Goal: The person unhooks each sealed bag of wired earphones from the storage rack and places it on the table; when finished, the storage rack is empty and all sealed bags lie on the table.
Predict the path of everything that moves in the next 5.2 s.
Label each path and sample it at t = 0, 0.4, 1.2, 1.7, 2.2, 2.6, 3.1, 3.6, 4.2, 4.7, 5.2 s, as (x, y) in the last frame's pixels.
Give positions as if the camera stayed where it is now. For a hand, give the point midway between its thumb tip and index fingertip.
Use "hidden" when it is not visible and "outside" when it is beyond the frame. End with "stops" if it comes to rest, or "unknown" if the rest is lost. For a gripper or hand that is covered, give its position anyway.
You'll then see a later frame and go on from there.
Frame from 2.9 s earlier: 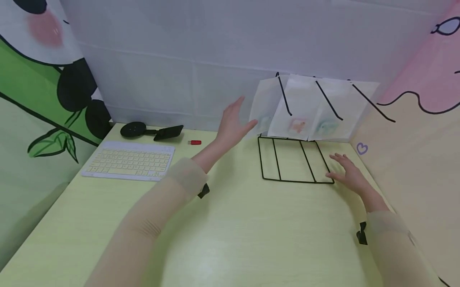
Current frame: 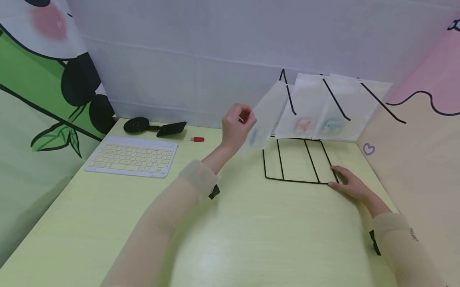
sealed bag with blue earphones: (266, 116) (263, 119) (262, 127) (260, 138) (244, 145) (234, 150) (231, 147) (232, 145) (232, 146) (230, 152) (230, 153)
left hand: (244, 114) (245, 116) (244, 124) (236, 133) (222, 137) (209, 140) (204, 136) (210, 136) (212, 146) (213, 153) (212, 155)

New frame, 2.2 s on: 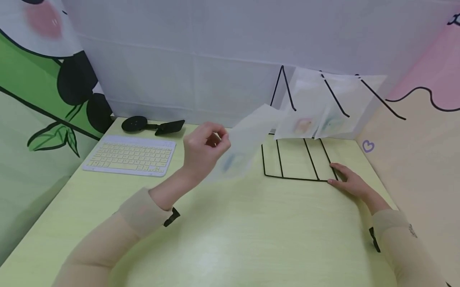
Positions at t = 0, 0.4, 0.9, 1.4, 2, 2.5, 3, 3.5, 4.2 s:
sealed bag with blue earphones: (242, 143) (231, 148) (229, 145) (230, 143) (231, 144) (229, 150) stops
left hand: (220, 135) (207, 138) (203, 134) (208, 135) (211, 144) (212, 151) (210, 154) (212, 151) (250, 131)

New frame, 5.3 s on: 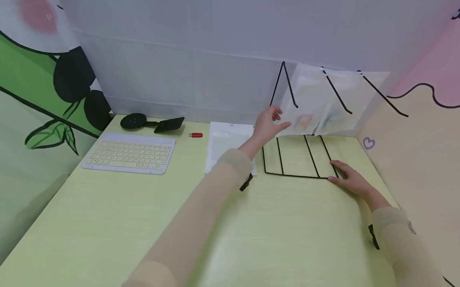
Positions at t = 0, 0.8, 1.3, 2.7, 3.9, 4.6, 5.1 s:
sealed bag with pink earphones: (305, 102) (308, 103) (307, 104) (313, 115) (314, 121) stops
left hand: (279, 119) (285, 120) (285, 121) (291, 128) (291, 134) (292, 140) (290, 142)

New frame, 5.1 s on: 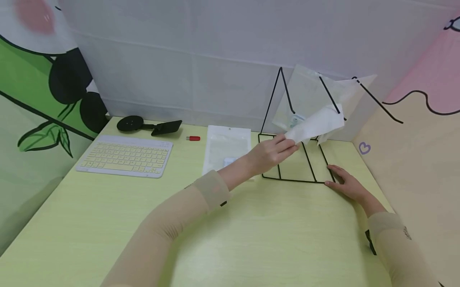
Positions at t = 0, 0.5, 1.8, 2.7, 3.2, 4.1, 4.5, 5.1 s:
sealed bag with pink earphones: (312, 128) (315, 129) (316, 133) (315, 134) (296, 138) (258, 152) (235, 169) (199, 181)
left hand: (288, 146) (287, 149) (290, 153) (289, 155) (275, 156) (241, 159) (216, 167) (179, 174)

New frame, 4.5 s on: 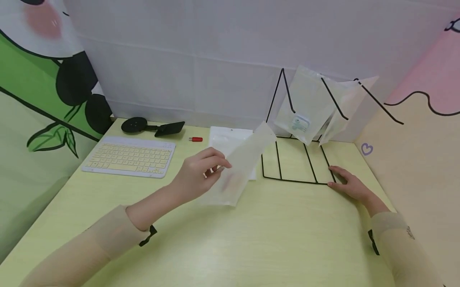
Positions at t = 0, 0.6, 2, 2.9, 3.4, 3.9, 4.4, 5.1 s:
sealed bag with pink earphones: (236, 167) (200, 178) (135, 202) (118, 215) (117, 222) (118, 218) stops
left hand: (218, 167) (182, 173) (112, 201) (91, 223) (87, 229) (99, 199) (181, 156) (265, 129)

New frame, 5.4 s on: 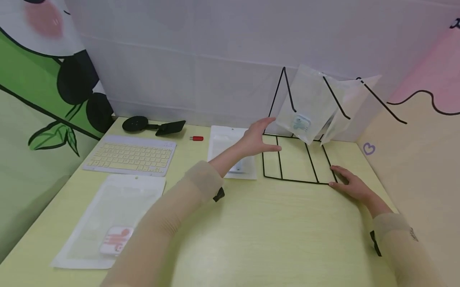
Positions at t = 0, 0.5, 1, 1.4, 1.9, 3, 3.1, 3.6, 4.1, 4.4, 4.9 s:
sealed bag with teal earphones: (309, 103) (309, 103) (309, 103) (309, 103) (309, 103) (309, 103) (309, 103) (309, 103) (308, 107) (312, 110) (317, 113)
left hand: (271, 133) (263, 153) (259, 164) stops

